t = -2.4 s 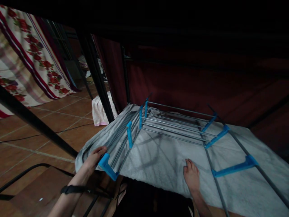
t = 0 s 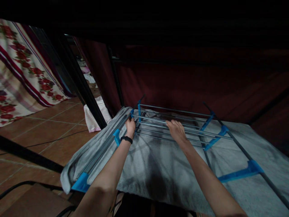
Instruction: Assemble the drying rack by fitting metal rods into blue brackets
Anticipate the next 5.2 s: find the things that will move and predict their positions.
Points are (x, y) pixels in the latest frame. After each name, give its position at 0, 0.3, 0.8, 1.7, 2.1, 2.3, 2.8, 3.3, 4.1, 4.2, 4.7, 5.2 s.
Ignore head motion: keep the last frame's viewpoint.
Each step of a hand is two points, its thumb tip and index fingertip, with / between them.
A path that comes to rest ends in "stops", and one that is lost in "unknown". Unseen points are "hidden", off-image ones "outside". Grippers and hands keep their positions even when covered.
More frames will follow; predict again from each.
thin grey metal rod: (181, 127) (180, 127) (181, 127) (180, 122) (180, 122) (179, 122) (173, 120) (172, 120) (168, 118) (168, 118) (164, 120) (164, 119)
right hand: (167, 125)/(165, 123) (167, 125)/(166, 122) (167, 125)/(166, 122) (167, 121)/(165, 119) (167, 121)/(164, 119) (167, 121)/(164, 119) (166, 121)/(164, 119) (167, 122)/(164, 117) (239, 139)/(236, 135) (236, 136)/(230, 133) (228, 133)/(223, 131) (230, 135)/(224, 132)

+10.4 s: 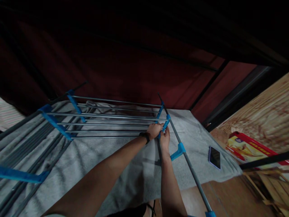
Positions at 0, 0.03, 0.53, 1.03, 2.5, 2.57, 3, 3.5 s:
metal drying rack with blue brackets: (118, 136) (119, 136) (120, 137) (120, 137) (122, 138) (122, 138) (122, 139) (125, 136)
left hand: (161, 129)/(163, 128) (161, 129)/(163, 128) (162, 129)/(164, 128) (163, 129)/(163, 130) (83, 155)/(80, 145) (69, 157)/(60, 148) (65, 132)/(54, 122) (72, 129)/(65, 117)

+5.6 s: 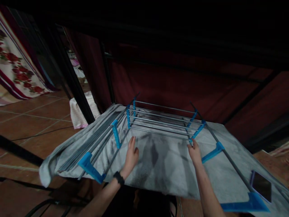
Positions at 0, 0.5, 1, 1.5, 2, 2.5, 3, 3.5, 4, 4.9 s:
thin grey metal rod: hidden hidden hidden hidden hidden hidden (98, 131) (98, 132) (91, 117) (144, 155)
left hand: (137, 149)/(136, 137) (102, 186)/(100, 188) (105, 177)/(105, 172) (106, 175)/(106, 170) (108, 175)/(108, 171) (86, 172)/(91, 163) (80, 160)/(84, 156) (83, 156)/(86, 154) (72, 160)/(73, 160) (110, 197)/(113, 189)
right hand: (189, 144)/(191, 139) (194, 191)/(192, 181) (254, 207)/(260, 199) (245, 196)/(246, 195) (238, 190)/(246, 190) (178, 181)/(180, 171) (162, 178)/(161, 169) (161, 177)/(160, 169) (161, 177)/(160, 169) (163, 181)/(159, 168)

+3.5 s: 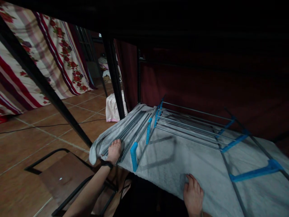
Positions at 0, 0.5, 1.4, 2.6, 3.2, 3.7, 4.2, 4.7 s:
thin grey metal rod: (129, 127) (128, 114) (173, 157) (191, 169) (194, 167) (191, 164) (189, 164) (188, 163)
left hand: (118, 146)/(120, 145) (116, 148)/(115, 147) (144, 189)/(144, 182) (153, 170)/(160, 160) (148, 151)/(145, 142) (148, 149)/(148, 140) unknown
right hand: (188, 185)/(186, 176) (188, 184)/(186, 175) (194, 190)/(190, 175) (175, 164)/(171, 159) (171, 156)/(168, 153) (169, 155)/(166, 151) stops

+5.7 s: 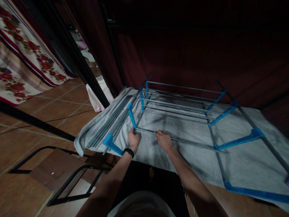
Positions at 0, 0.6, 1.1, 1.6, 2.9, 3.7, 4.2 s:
metal drying rack with blue brackets: (176, 118) (176, 117) (175, 117) (174, 116) (171, 115) stops
thin grey metal rod: (180, 140) (180, 139) (173, 136) (171, 137) (168, 135) stops
right hand: (158, 135)/(154, 133) (157, 135)/(154, 133) (156, 133)/(154, 132) (157, 135)/(154, 132) (219, 153)/(217, 146) stops

